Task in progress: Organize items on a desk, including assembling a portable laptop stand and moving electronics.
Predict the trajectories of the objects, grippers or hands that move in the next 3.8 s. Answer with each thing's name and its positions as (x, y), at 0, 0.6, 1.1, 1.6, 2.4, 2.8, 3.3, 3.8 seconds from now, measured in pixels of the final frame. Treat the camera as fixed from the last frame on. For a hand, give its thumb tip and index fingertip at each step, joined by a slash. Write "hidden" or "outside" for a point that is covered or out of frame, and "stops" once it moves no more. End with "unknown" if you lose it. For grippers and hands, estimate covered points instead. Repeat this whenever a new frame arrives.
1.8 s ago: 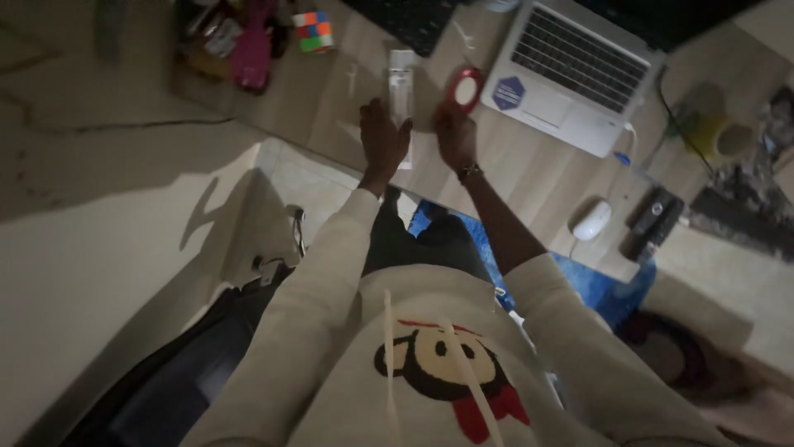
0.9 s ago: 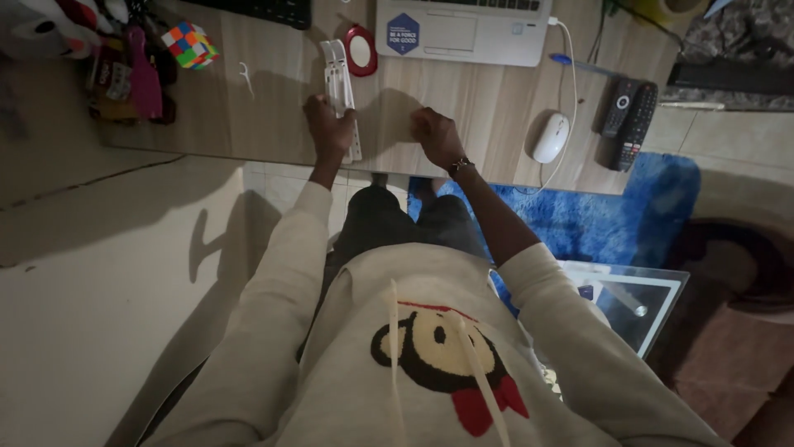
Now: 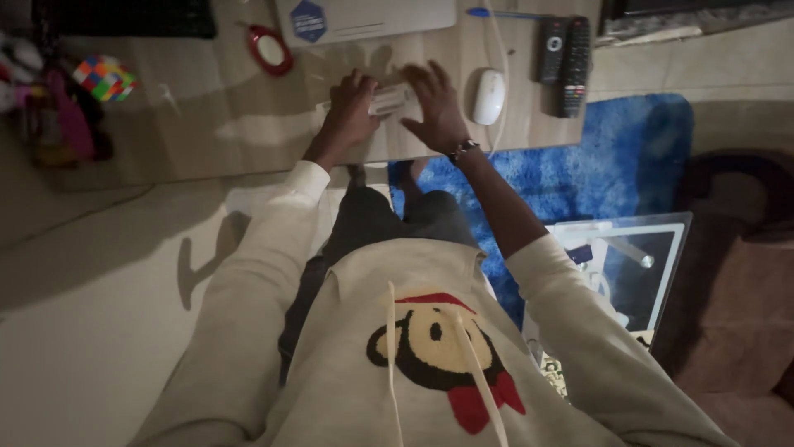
white folding laptop stand: (375, 103) (376, 96) (385, 99) (383, 88) (385, 91) (390, 92) stops
left hand: (379, 119)/(377, 84) (381, 99)/(394, 95) (375, 104)/(370, 53) (369, 101)/(370, 84) (378, 110)/(364, 82) (380, 112)/(368, 84) (384, 115)/(374, 87) (385, 117)/(376, 89)
right hand: (403, 120)/(407, 66) (383, 122)/(395, 107) (392, 123)/(395, 102) (386, 137)/(391, 108) (397, 124)/(395, 107) (402, 114)/(404, 105) (390, 110)/(387, 103) (384, 117)/(387, 109)

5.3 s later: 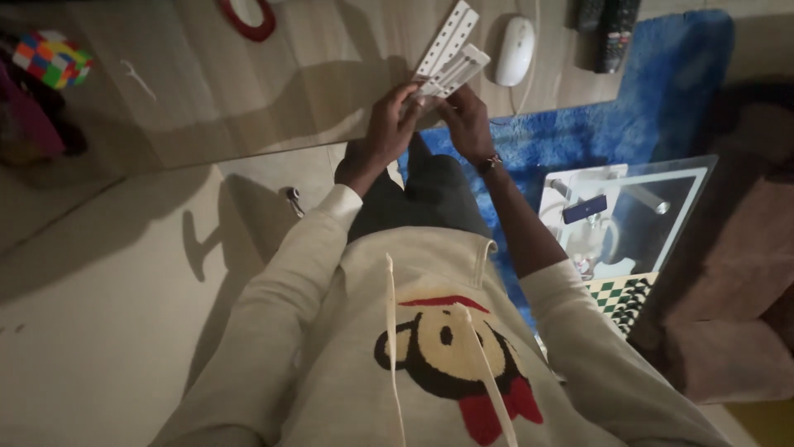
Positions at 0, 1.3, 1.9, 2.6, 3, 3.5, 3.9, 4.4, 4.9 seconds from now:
white folding laptop stand: (444, 68) (444, 88) (445, 86) (432, 92) (461, 92) (470, 112) (478, 119) (459, 144) (457, 115)
silver laptop with blue sticker: (507, 1) (507, 1) (507, 1) (507, 1) (507, 1) (507, 1) (507, 1) (507, 1) outside
left hand: (420, 99)/(417, 83) (430, 87)/(434, 84) (431, 89)/(434, 88) (387, 74)/(396, 73) (446, 110)/(457, 85) (445, 118)/(452, 102) (448, 123)/(455, 106) (404, 95)/(383, 59) outside
right hand: (440, 101)/(438, 83) (451, 106)/(445, 98) (450, 102)/(448, 90) (465, 98)/(460, 90) (464, 108)/(486, 85) (477, 121)/(495, 106) (488, 125)/(500, 99) (523, 53)/(521, 38) outside

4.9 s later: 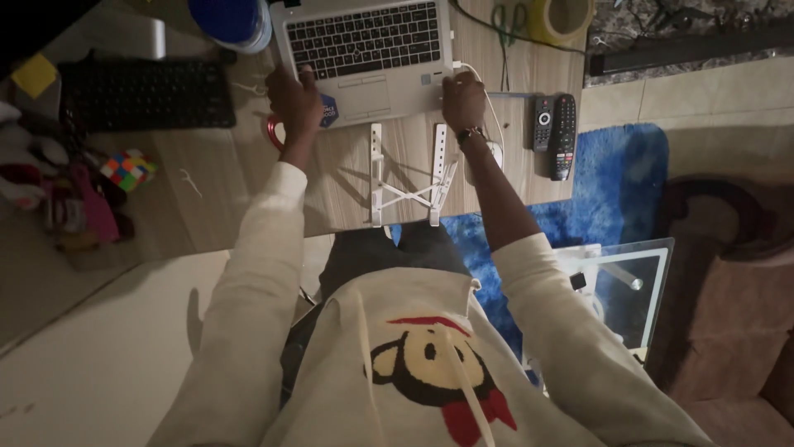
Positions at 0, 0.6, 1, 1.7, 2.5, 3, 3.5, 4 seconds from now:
white folding laptop stand: (408, 186) (408, 186) (408, 186) (408, 186) (389, 147) (380, 129) (363, 77) (373, 67)
silver laptop with blue sticker: (367, 52) (370, 53) (380, 55) (372, 32) (430, 22) (571, 15) (564, 23) (516, 25)
left hand: (306, 65)/(281, 56) (296, 48)/(273, 66) (293, 54)/(293, 67) (257, 19)/(259, 14) (375, 164)/(376, 141) (376, 145)/(385, 124) (360, 90)/(367, 67) (366, 68)/(370, 37)
right hand: (447, 78)/(456, 76) (454, 64)/(451, 79) (472, 55)/(452, 71) (485, 42)/(445, 44) (594, 27)/outside (677, 37)/(711, 14) (668, 56)/(683, 28) (645, 60)/(607, 17)

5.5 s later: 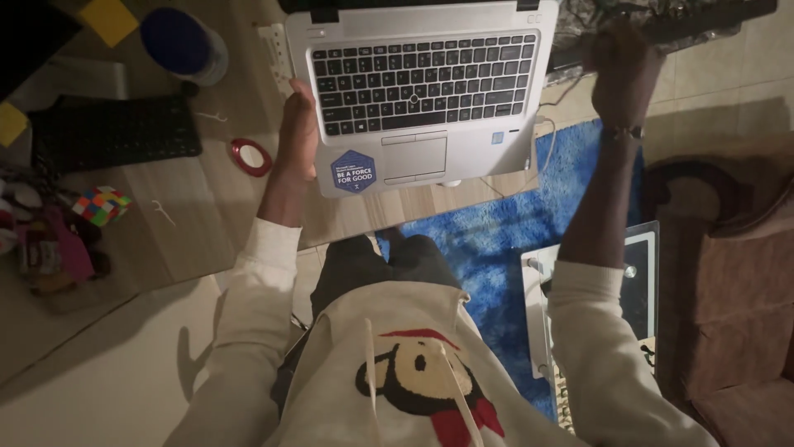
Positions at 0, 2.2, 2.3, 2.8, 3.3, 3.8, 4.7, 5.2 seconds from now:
silver laptop with blue sticker: (422, 94) (405, 75) (396, 78) (393, 78) (398, 77) stops
left hand: (297, 88)/(335, 75) (275, 47)/(271, 31) (271, 48)/(267, 34) (281, 64)/(276, 66) (304, 69)/(305, 70) (306, 69)/(308, 67) (310, 69)/(317, 68) (310, 61)/(317, 71)

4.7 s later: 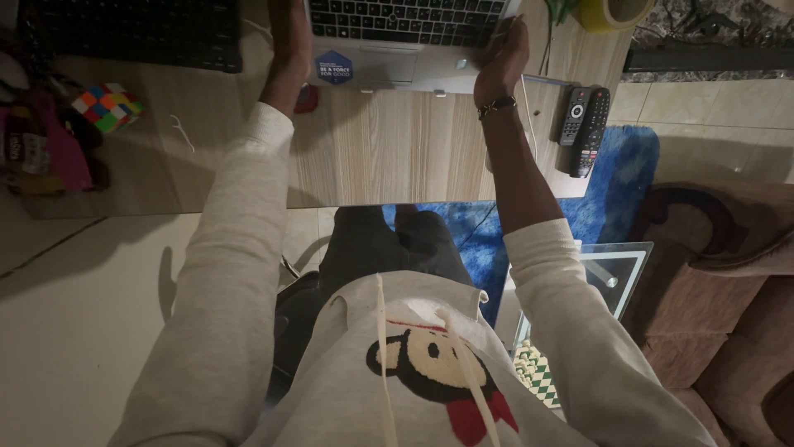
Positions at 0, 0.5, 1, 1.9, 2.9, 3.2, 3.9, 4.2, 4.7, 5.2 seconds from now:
silver laptop with blue sticker: (403, 34) (401, 36) (406, 34) (405, 27) (393, 21) (398, 40) (398, 58) (395, 78) stops
left hand: outside outside outside outside (283, 18)/(299, 18) (288, 25)/(311, 33) (302, 46)/(309, 48) (307, 57)/(301, 44) (322, 82)/(272, 58) (346, 111)/(294, 88)
right hand: (522, 19)/(506, 30) (517, 17)/(498, 34) (518, 19)/(497, 37) (517, 8)/(498, 16) (498, 28)/(494, 13) (507, 31)/(494, 18) (460, 74)/(481, 49) (402, 84)/(411, 43) (410, 143)/(413, 111) (415, 177)/(411, 151)

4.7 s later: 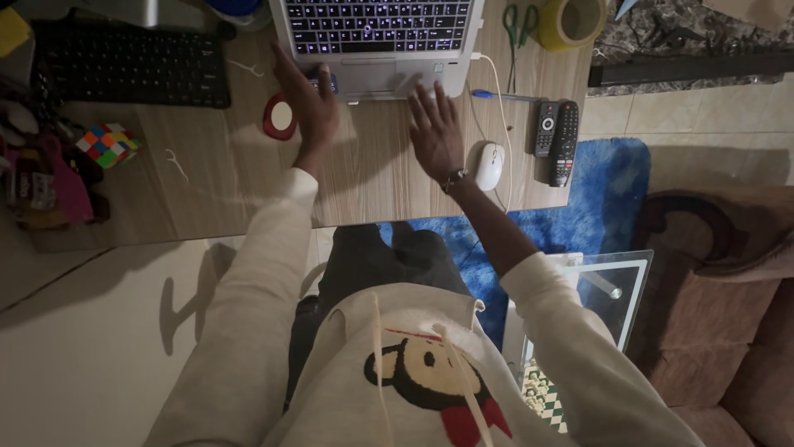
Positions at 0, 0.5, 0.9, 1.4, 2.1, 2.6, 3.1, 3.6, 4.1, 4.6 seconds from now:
small dark round case: (226, 31) (226, 31) (226, 31) (226, 31) (226, 31) (226, 31) (226, 31) (241, 22) (336, 134) (300, 144)
left hand: (324, 66)/(275, 43) (348, 94)/(296, 71) (348, 99)/(297, 76) (346, 102)/(298, 80) (330, 145)/(301, 113) (307, 142)/(304, 125) (266, 32)/(251, 9) (268, 32)/(254, 10) (347, 136)/(346, 117) (325, 140)/(322, 117)
right hand: (411, 125)/(413, 91) (418, 160)/(412, 132) (419, 160)/(418, 132) (422, 162)/(419, 133) (425, 166)/(419, 138) (414, 161)/(410, 138) (394, 155)/(399, 132) (389, 160)/(393, 132) (373, 123)/(355, 123) (334, 128)/(329, 121)

